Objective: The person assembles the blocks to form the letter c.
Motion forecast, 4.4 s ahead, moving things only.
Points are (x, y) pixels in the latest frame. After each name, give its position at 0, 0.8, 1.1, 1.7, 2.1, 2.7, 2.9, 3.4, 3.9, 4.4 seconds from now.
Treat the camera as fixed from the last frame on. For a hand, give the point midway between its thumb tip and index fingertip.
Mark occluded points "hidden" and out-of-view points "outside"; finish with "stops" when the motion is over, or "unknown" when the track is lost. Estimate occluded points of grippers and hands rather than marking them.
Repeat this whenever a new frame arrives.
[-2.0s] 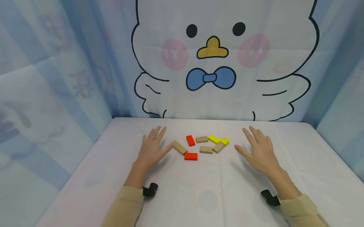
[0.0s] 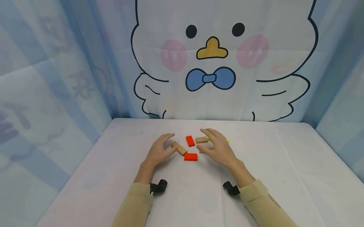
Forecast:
left hand: (178, 140) (178, 144) (178, 145) (181, 145) (181, 145) (182, 143) (182, 145) stops
right hand: (200, 138) (191, 154) (192, 156) (193, 159) (193, 159) (195, 160) (195, 160) (195, 161) (193, 164) (191, 165)

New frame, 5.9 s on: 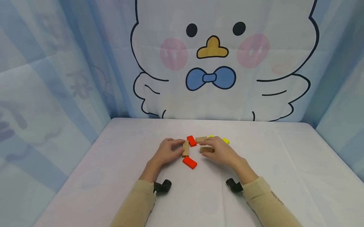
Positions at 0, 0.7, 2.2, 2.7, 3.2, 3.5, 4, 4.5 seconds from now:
plain wooden block: (206, 149) (206, 150) (205, 158) (206, 162) (205, 167) (204, 168) stops
right hand: (202, 149) (208, 151) (207, 158) (208, 163) (208, 167) (207, 168) stops

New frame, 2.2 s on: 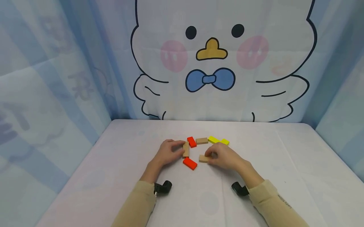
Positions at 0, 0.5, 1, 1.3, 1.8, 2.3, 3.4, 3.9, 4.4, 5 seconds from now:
plain wooden block: (205, 159) (206, 163) (205, 168) (204, 169) stops
right hand: (207, 159) (208, 164) (208, 168) (207, 169) (205, 170) (204, 170) (209, 162) (212, 154) (207, 146) (198, 138)

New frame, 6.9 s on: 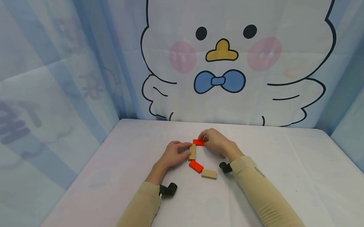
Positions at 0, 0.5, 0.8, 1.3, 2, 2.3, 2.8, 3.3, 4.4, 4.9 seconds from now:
right hand: (203, 141) (202, 141) (202, 141) (202, 140) (202, 139) (202, 138) (205, 135) (210, 136) stops

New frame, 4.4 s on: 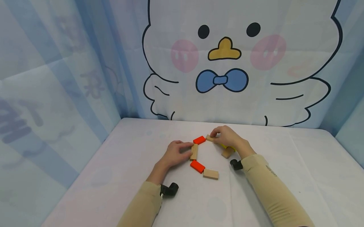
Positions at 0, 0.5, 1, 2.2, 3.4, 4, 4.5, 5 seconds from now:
right hand: (212, 139) (212, 138) (211, 138) (217, 136) (228, 146) (228, 152) (228, 154) (228, 157)

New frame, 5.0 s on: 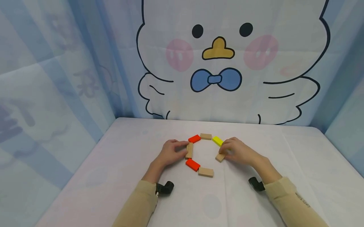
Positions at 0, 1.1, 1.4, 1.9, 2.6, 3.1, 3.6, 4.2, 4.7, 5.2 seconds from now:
plain wooden block: (221, 156) (222, 160) (222, 160) (221, 162) (220, 164) (220, 167) stops
right hand: (223, 155) (222, 159) (222, 161) (221, 163) (221, 164) (220, 167) (219, 169) (220, 169) (221, 166) (223, 158)

